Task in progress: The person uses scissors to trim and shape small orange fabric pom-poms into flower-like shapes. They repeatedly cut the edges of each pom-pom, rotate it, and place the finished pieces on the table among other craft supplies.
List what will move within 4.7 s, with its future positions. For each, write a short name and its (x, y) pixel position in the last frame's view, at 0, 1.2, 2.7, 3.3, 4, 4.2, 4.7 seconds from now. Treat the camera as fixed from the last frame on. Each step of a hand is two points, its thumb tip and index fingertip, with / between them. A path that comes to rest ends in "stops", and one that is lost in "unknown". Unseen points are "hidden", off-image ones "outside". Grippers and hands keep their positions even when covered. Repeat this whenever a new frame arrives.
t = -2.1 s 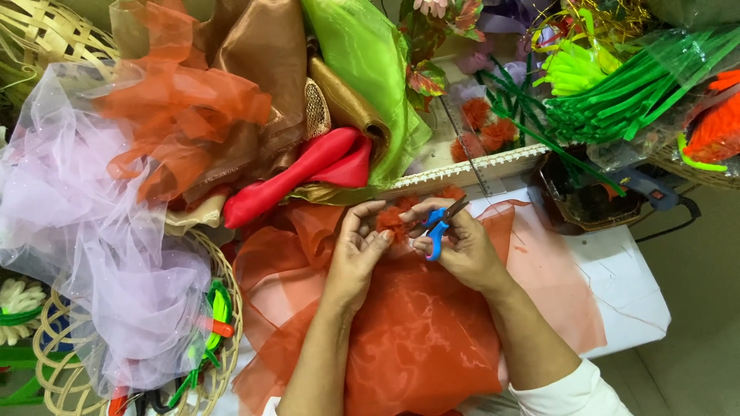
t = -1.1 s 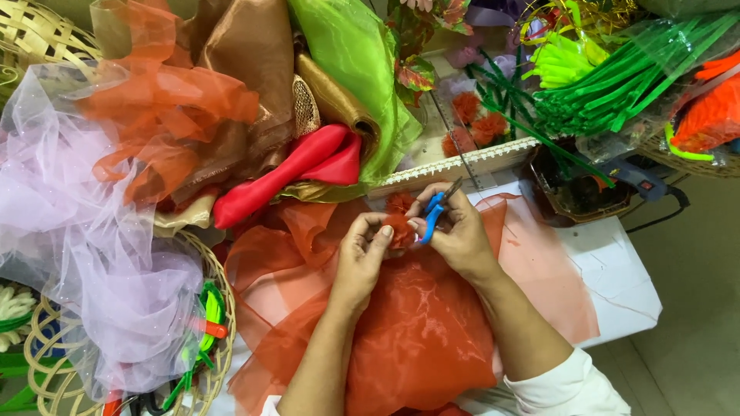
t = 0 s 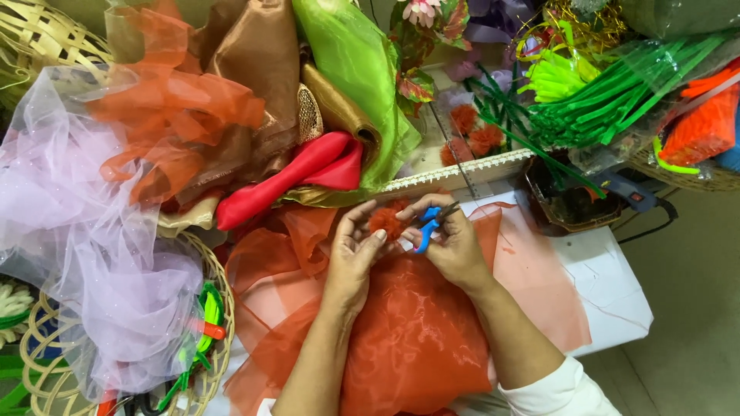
blue-handled scissors: (431, 222) (424, 224) (488, 196) (448, 205) (452, 213) (457, 196) (425, 194)
orange fabric pom-pom: (386, 223) (370, 215) (364, 218) (367, 217) (360, 217) (360, 217) hidden
orange fabric pom-pom: (441, 198) (441, 198) (441, 198) (436, 206) (426, 201) (404, 210) (392, 225)
left hand: (386, 230)/(374, 201) (368, 229)/(345, 193) (366, 225)/(353, 203) (372, 230)/(365, 211) (401, 255)/(404, 235) (394, 255)/(398, 235) (391, 242)/(386, 202)
right hand: (401, 233)/(414, 207) (394, 240)/(402, 212) (465, 198)/(476, 175) (427, 210)/(448, 179) (443, 216)/(449, 194) (424, 207)/(443, 181) (399, 211)/(407, 187)

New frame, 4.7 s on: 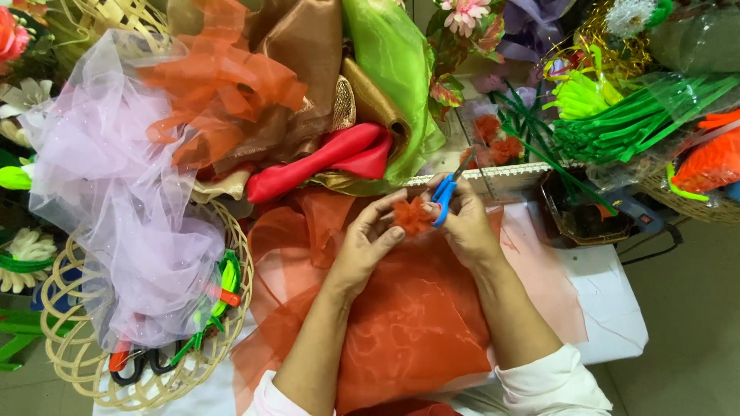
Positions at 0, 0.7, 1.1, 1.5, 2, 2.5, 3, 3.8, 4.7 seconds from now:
blue-handled scissors: (446, 192) (441, 205) (453, 198) (434, 218) (439, 219) (444, 216) (410, 241) stops
orange fabric pom-pom: (413, 216) (401, 208) (390, 209) (386, 209) (410, 222) (386, 205) (371, 198) (381, 204) (377, 205)
left hand: (412, 231)/(410, 194) (391, 217)/(382, 214) (386, 220)/(382, 189) (393, 222)/(376, 182) (387, 213)/(406, 194) (383, 216)/(379, 184) (368, 211)/(357, 184) (379, 218)/(372, 185) (372, 216)/(370, 187)
right hand: (419, 205)/(430, 184) (415, 218)/(427, 188) (422, 208)/(433, 181) (406, 226)/(419, 195) (422, 223)/(433, 195) (422, 225)/(429, 198) (401, 266)/(400, 232) (403, 264)/(403, 233) (401, 260)/(400, 240)

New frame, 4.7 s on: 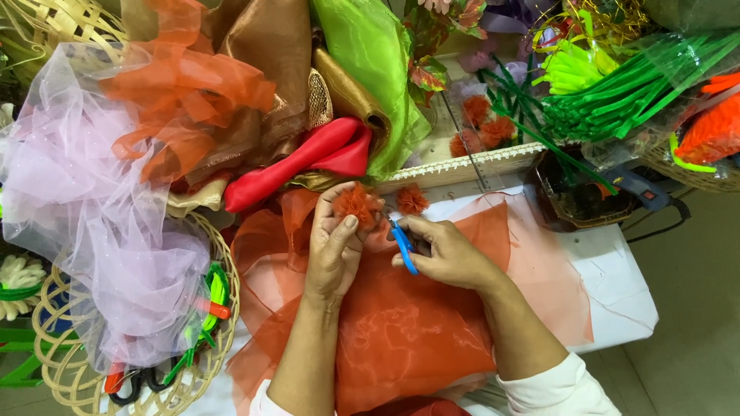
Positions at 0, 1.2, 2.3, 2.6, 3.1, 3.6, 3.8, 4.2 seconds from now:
orange fabric pom-pom: (355, 207) (364, 205) (368, 209) (372, 212) (368, 212) (370, 213) (362, 205) (360, 205)
left hand: (354, 217)/(351, 185) (363, 216)/(353, 185) (359, 216)/(363, 188) (362, 218)/(369, 190) (358, 218)/(369, 190) (358, 216)/(371, 190) (351, 214)/(359, 184) (353, 213)/(356, 183)

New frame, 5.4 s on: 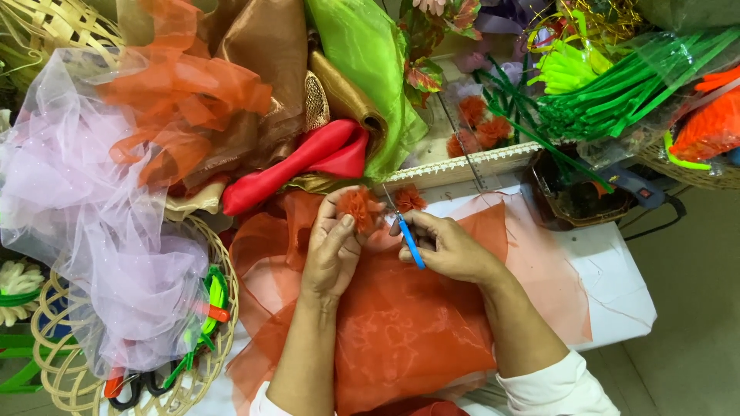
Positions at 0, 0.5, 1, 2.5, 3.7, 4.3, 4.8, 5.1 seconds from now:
blue-handled scissors: (406, 232) (399, 238) (429, 213) (422, 216) (433, 208) (408, 230) (403, 250) (398, 254)
orange fabric pom-pom: (357, 208) (357, 207) (366, 206) (388, 207) (384, 209) (365, 203) (368, 200) (376, 202)
left hand: (350, 215)/(356, 185) (352, 216)/(350, 183) (372, 219)/(351, 185) (388, 216)/(389, 199) (368, 211)/(375, 185) (351, 215)/(343, 175) (358, 214)/(345, 196) (373, 218)/(356, 198)
right hand: (395, 254)/(391, 233) (389, 256)/(385, 238) (405, 223)/(409, 195) (398, 230)/(410, 203) (408, 217)/(418, 188) (408, 249)/(397, 207) (409, 264)/(413, 244) (415, 265)/(414, 258)

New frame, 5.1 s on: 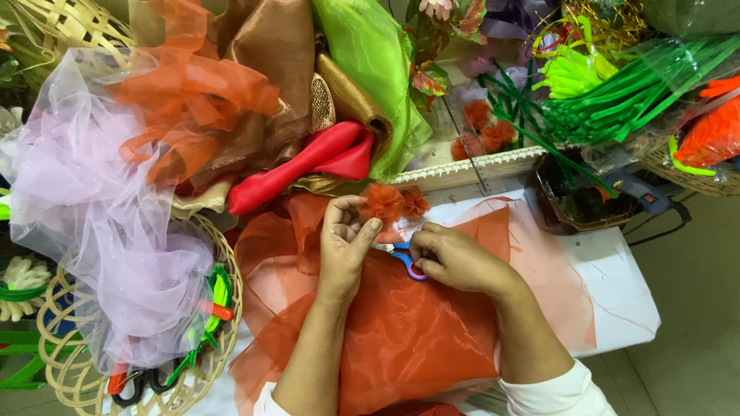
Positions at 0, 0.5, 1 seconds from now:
orange fabric pom-pom: (382, 203) (407, 209) (404, 218)
left hand: (379, 219)/(361, 199) (397, 227)/(393, 214) (395, 224)/(394, 219)
right hand: (419, 267)/(418, 260) (415, 219)/(414, 209) (414, 223)/(410, 220)

